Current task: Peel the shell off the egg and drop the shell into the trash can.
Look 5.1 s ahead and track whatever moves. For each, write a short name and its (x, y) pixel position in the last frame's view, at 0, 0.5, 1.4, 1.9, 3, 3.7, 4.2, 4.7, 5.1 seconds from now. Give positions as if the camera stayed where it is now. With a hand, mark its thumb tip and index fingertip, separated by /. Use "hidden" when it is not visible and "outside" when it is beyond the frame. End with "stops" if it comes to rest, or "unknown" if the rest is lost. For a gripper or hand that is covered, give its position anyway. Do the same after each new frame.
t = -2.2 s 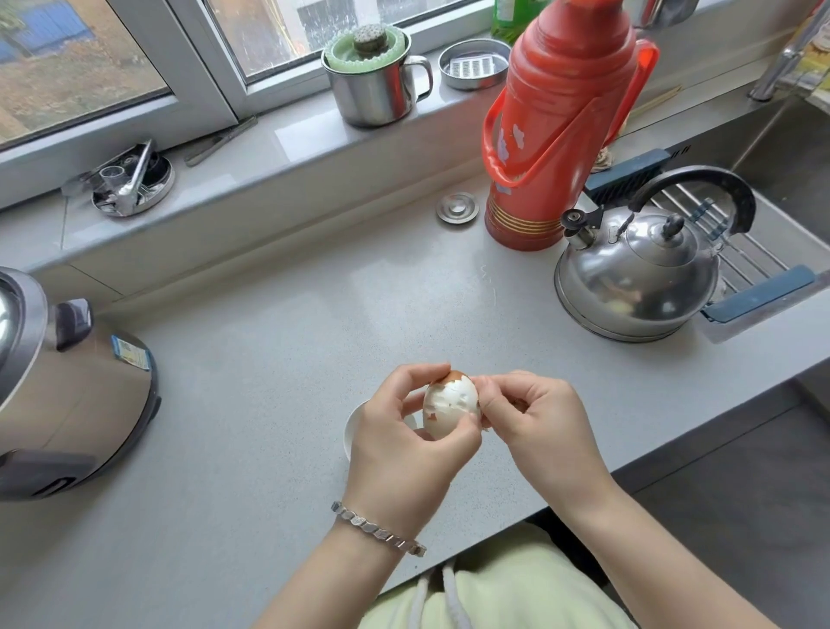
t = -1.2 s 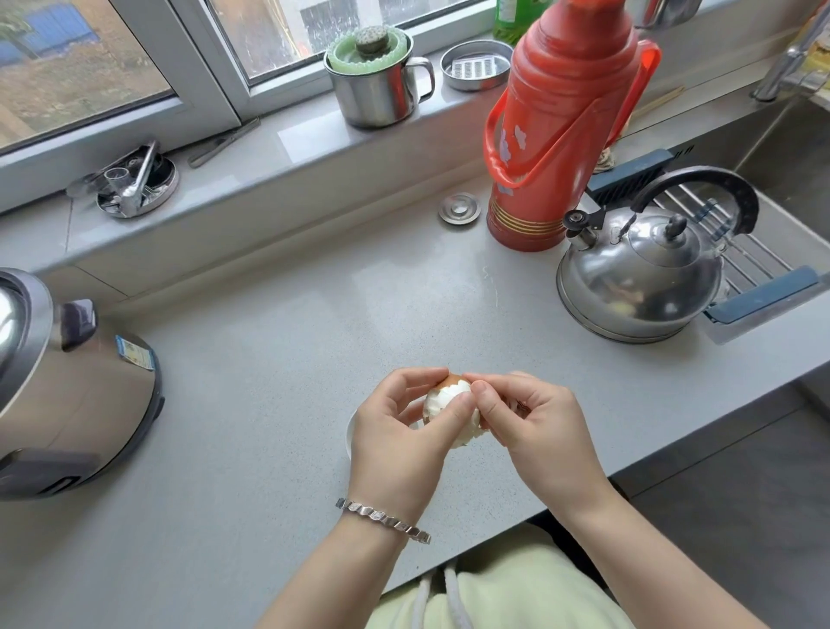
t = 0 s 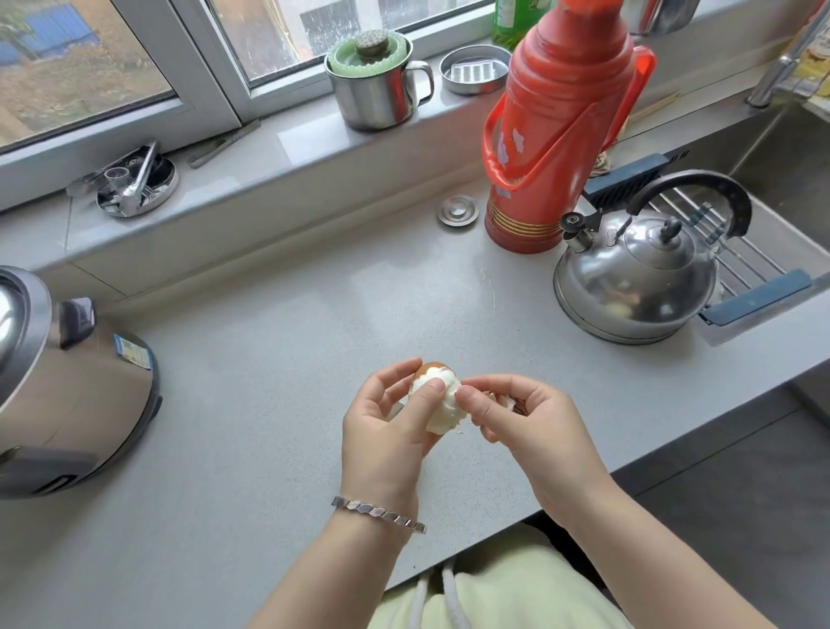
boiled egg: (437, 397) (433, 405) (442, 407) (441, 403) (438, 409) (445, 414) (435, 400) (447, 401) (448, 401)
handful of eggshell pieces: (504, 403) (495, 416) (508, 411) (504, 420) (499, 406) (482, 404) (526, 407) (511, 396) (514, 393)
left hand: (441, 379)/(426, 359) (458, 398)/(432, 376) (447, 391)/(430, 372) (435, 384)/(441, 366) (425, 383)/(442, 368) (434, 389)/(441, 375) (437, 375)/(453, 359) (466, 379)/(456, 361) (461, 384)/(447, 363)
right hand: (452, 393)/(450, 389) (454, 404)/(441, 406) (467, 400)/(456, 404) (501, 369)/(479, 389) (456, 413)/(449, 393) (476, 386)/(462, 400) (519, 350)/(502, 392) (466, 381)/(451, 376) (473, 371)/(458, 383)

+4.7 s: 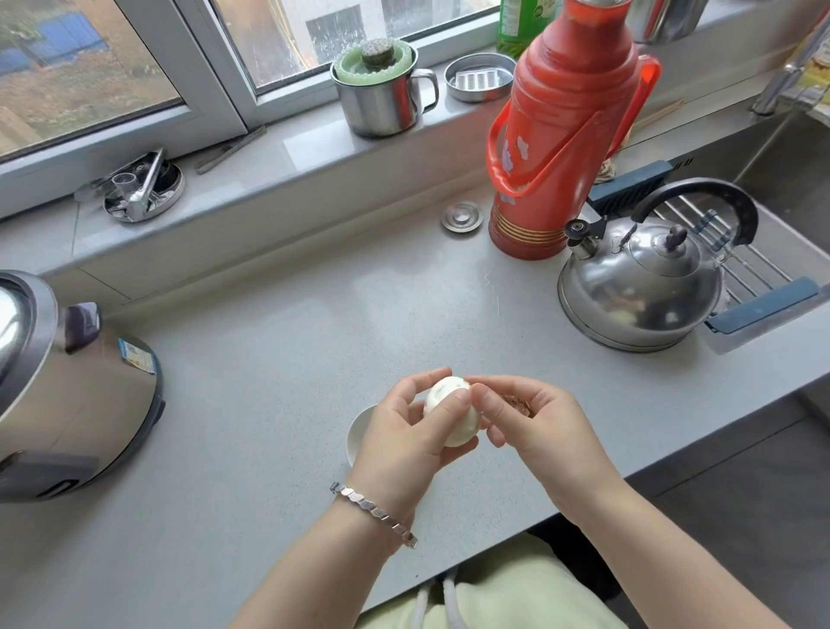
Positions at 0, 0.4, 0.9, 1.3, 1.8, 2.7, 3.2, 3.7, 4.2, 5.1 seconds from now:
boiled egg: (451, 410) (453, 410) (436, 402) (442, 403) (431, 391) (436, 398) (453, 422) (456, 422) (450, 426) (457, 421)
handful of eggshell pieces: (516, 406) (517, 400) (497, 416) (502, 400) (491, 396) (529, 407) (512, 398) (519, 404) (510, 416) (499, 400)
left hand: (470, 388)/(461, 369) (466, 393)/(452, 372) (434, 383)/(457, 379) (453, 392)/(440, 374) (424, 376)/(450, 367) (429, 380)/(458, 387) (460, 402)/(473, 402) (463, 396)/(479, 401) (458, 390)/(481, 416) (475, 399)/(478, 401)
right hand: (471, 390)/(456, 384) (478, 380)/(463, 392) (490, 366)/(481, 402) (457, 382)/(451, 391) (483, 375)/(472, 379) (505, 382)/(513, 373) (463, 407)/(460, 386) (473, 392)/(459, 390) (466, 416)/(452, 396) (495, 377)/(473, 401)

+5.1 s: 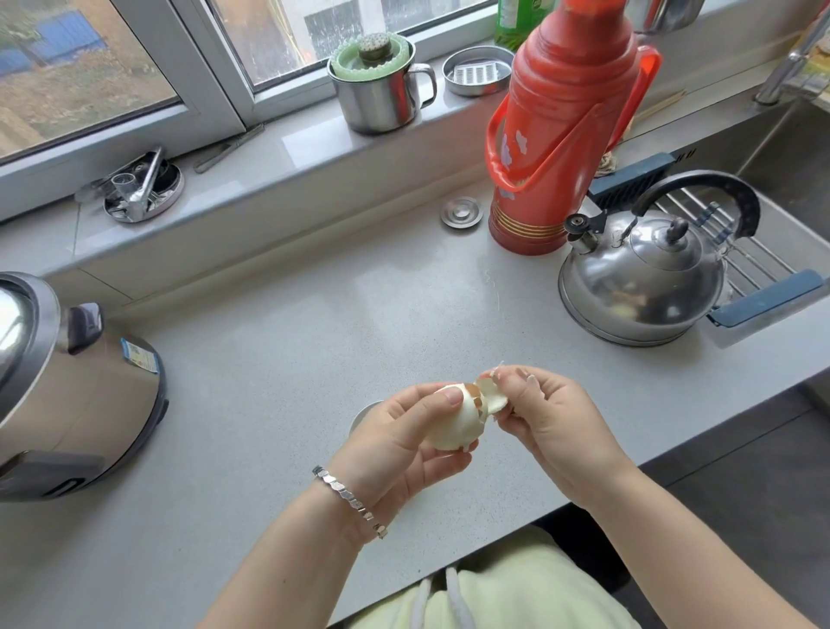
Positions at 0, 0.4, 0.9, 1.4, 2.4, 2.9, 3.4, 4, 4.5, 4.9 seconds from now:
boiled egg: (455, 418) (456, 409) (435, 380) (433, 381) (452, 398) (579, 430) (584, 441) (589, 443) (589, 438) (583, 433)
handful of eggshell pieces: (494, 397) (501, 409) (520, 387) (503, 381) (554, 420) (695, 546) (602, 521) stops
left hand: (473, 396)/(477, 398) (471, 387)/(478, 389) (456, 401)/(439, 358) (466, 392)/(441, 345) (453, 381)/(453, 376) (585, 410)/(581, 408) (593, 423)/(587, 420) (601, 426)/(593, 422) (598, 424)/(591, 422) (592, 419)/(585, 416)
right hand: (493, 374)/(472, 398) (480, 372)/(452, 390) (512, 339)/(484, 366) (459, 389)/(461, 384) (527, 376)/(518, 392) (704, 537)/(701, 551) (713, 554)/(712, 550) (696, 543)/(682, 537) (715, 546)/(682, 542) (696, 551)/(671, 518)

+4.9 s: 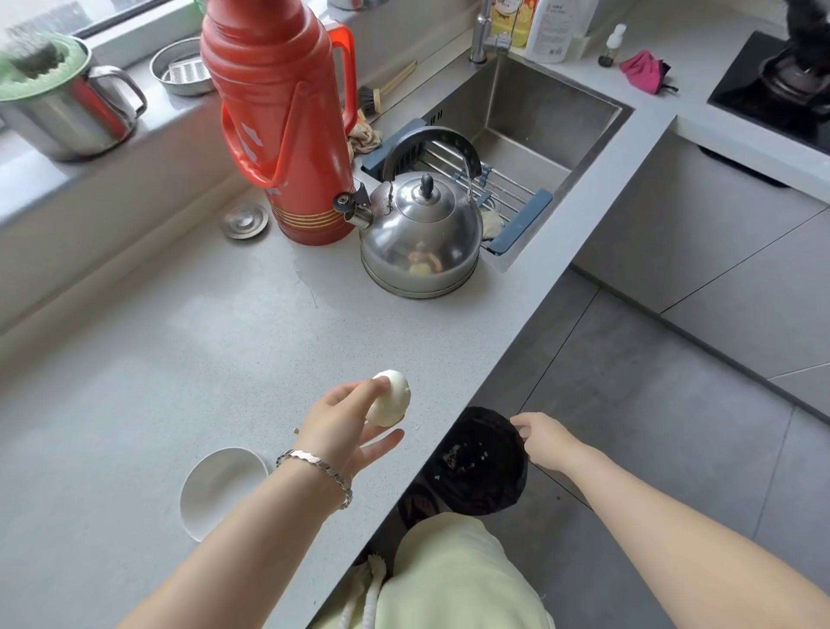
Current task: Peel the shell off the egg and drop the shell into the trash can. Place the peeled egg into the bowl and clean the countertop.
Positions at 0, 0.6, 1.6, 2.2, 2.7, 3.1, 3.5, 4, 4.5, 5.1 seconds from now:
boiled egg: (388, 398) (383, 395) (238, 384) (213, 374) (213, 379) (224, 378) (224, 377) (222, 383) stops
small eggshell and membrane bits: hidden hidden hidden (302, 300) (281, 362) (289, 357) stops
left hand: (388, 383)/(387, 382) (384, 383)/(382, 388) (229, 387)/(265, 354) (183, 372)/(240, 346) (217, 381)/(243, 350) (220, 382)/(246, 352) (219, 383)/(242, 352) (227, 382)/(235, 361) (220, 382)/(247, 357) (203, 403)/(241, 356)
right hand: (530, 443)/(511, 425) (509, 417)/(521, 447) (253, 365)/(241, 354) (304, 301)/(294, 294) (214, 386)/(219, 357) (235, 361)/(223, 366) (284, 345)/(260, 339) (238, 380)/(227, 380) (230, 367)/(227, 374) (290, 365)/(258, 366)

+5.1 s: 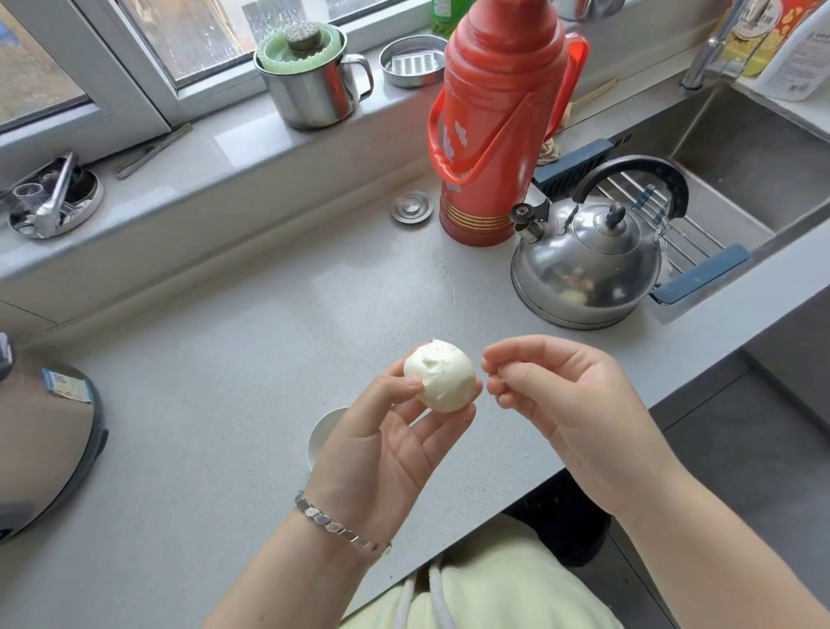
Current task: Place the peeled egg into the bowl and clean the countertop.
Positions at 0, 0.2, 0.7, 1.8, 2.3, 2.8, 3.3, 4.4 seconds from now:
boiled egg: (440, 376) (440, 378) (439, 387) (436, 387) (432, 396) (422, 383) stops
small eggshell and membrane bits: (521, 373) (524, 375) (516, 388) hidden hidden (479, 390) hidden (495, 374)
left hand: (433, 388)/(453, 350) (434, 390)/(447, 346) (435, 395)/(445, 355) (434, 382)/(446, 368) (438, 384)/(416, 383) (422, 369)/(430, 370) (406, 382)/(461, 384) (409, 365)/(450, 364)
right hand: (492, 373)/(478, 368) (468, 383)/(462, 365) (452, 395)/(451, 399) (487, 391)/(464, 394) (450, 388)/(444, 389) (472, 380)/(467, 395) (496, 390)/(484, 404) (492, 384)/(503, 377)

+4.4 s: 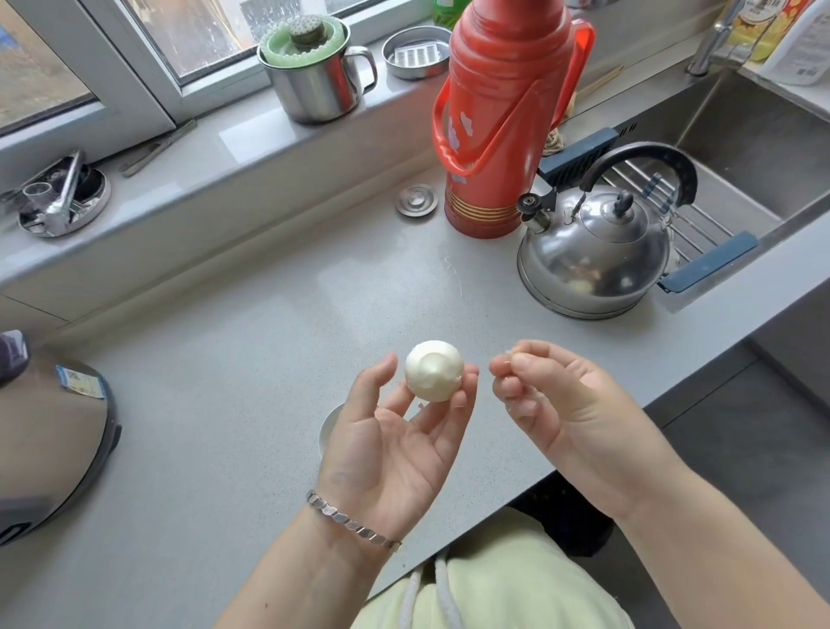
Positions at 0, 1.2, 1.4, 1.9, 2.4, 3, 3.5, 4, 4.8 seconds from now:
boiled egg: (433, 370) (450, 382) (456, 386) (454, 397) (453, 400) (408, 415) (357, 444) (339, 442) (339, 442)
small eggshell and membrane bits: (507, 355) (486, 360) (533, 375) (531, 387) (539, 398) hidden hidden hidden hidden
left hand: (423, 348)/(461, 349) (450, 382)/(471, 352) (448, 382)/(475, 348) (453, 395)/(469, 361) (479, 419)/(457, 364) (433, 426)/(416, 388) (355, 445)/(349, 441) (489, 412)/(494, 394) (536, 425)/(542, 417)
right hand: (504, 365)/(515, 359) (483, 356)/(484, 363) (485, 372)/(474, 370) (471, 383)/(467, 395) (472, 399)/(466, 394) (503, 382)/(502, 395) (498, 456)/(496, 457) (641, 503)/(620, 487) (668, 515)/(650, 499)

